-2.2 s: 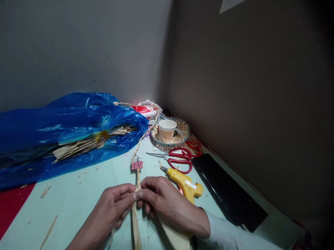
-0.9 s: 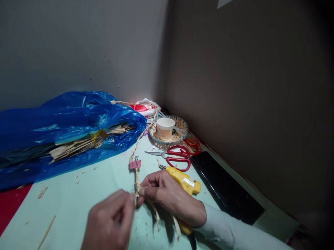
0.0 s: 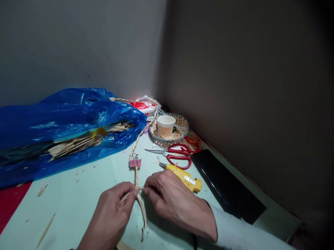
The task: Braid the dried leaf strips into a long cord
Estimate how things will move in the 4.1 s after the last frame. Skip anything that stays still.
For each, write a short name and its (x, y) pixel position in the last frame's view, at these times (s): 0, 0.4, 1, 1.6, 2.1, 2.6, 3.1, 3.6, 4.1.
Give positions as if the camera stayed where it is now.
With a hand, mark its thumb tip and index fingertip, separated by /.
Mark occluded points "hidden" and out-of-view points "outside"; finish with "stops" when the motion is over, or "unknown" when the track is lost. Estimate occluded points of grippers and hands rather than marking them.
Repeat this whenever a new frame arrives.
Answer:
right hand: (148, 190)/(154, 203) (141, 216)/(136, 216) (137, 193)/(140, 202) (140, 189)/(136, 201) (144, 190)/(144, 196) (139, 194)/(137, 200) (142, 194)/(138, 198) (145, 192)/(143, 202) (149, 190)/(151, 199)

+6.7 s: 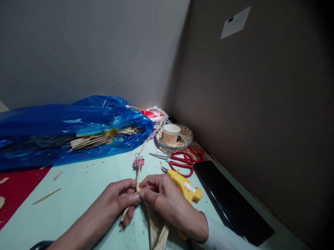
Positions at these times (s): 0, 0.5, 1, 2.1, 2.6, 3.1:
left hand: (144, 194)/(139, 199) (142, 189)/(139, 202) (141, 192)/(139, 203) (141, 194)/(140, 209) unknown
right hand: (141, 194)/(139, 199) (144, 196)/(145, 210) (145, 219)/(139, 208) (141, 191)/(140, 206) (144, 197)/(139, 207) (139, 196)/(139, 201)

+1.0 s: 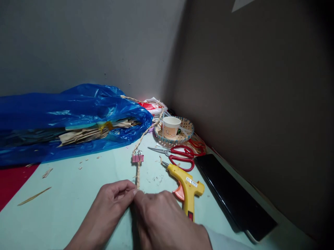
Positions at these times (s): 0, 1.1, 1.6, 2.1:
right hand: (145, 217)/(138, 205) (140, 188)/(139, 204) (143, 194)/(138, 205) (138, 193)/(138, 200)

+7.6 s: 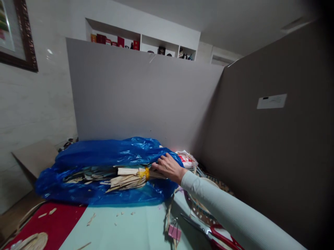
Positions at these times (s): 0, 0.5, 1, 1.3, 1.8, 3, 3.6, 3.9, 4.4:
wide dried leaf strip: (156, 173) (167, 136) outside outside outside outside outside outside outside
narrow dried leaf strip: hidden hidden hidden hidden hidden hidden outside (313, 225) outside
right hand: (157, 168)/(155, 167) (163, 147)/(163, 145) outside outside outside outside outside outside outside

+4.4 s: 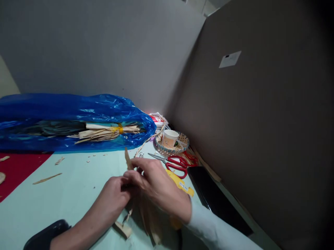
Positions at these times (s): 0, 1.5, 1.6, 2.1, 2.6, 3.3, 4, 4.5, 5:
braided dried leaf cord: (128, 214) (141, 176) (142, 176) (142, 177) (141, 178) (139, 178) (140, 181) (140, 178) (139, 179)
wide dried leaf strip: (144, 205) (143, 188) (143, 188) (144, 189) (142, 188) (142, 205) hidden hidden hidden
left hand: (142, 188)/(144, 192) (145, 182)/(141, 183) (145, 182)/(141, 183) (144, 185)/(141, 185) (145, 187)/(144, 184) (143, 185)/(138, 180) (143, 187)/(140, 188) (145, 187)/(140, 185) (142, 190)/(143, 186)
right hand: (130, 170)/(130, 176) (147, 189)/(150, 198) (147, 189)/(150, 198) (149, 192)/(148, 201) (145, 195)/(146, 206) (156, 198)/(155, 201) (137, 215)/(132, 209) (142, 192)/(142, 197) (144, 192)/(138, 198)

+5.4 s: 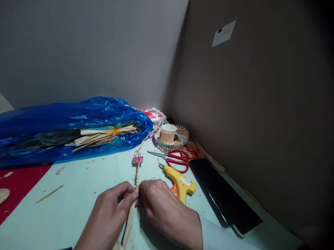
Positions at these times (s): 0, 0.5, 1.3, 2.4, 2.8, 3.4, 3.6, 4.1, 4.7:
left hand: (139, 191)/(139, 203) (137, 193)/(136, 207) (138, 200)/(136, 212) (144, 190)/(139, 201) (143, 192)/(140, 203) (141, 191)/(141, 193) (141, 191)/(142, 194) (137, 193)/(140, 199) (133, 218)/(144, 204)
right hand: (148, 197)/(144, 205) (141, 186)/(139, 198) (141, 190)/(145, 204) (146, 191)/(146, 200) (146, 208)/(139, 207) (142, 187)/(138, 192) (135, 192)/(135, 204) (138, 192)/(142, 207) (139, 197)/(143, 208)

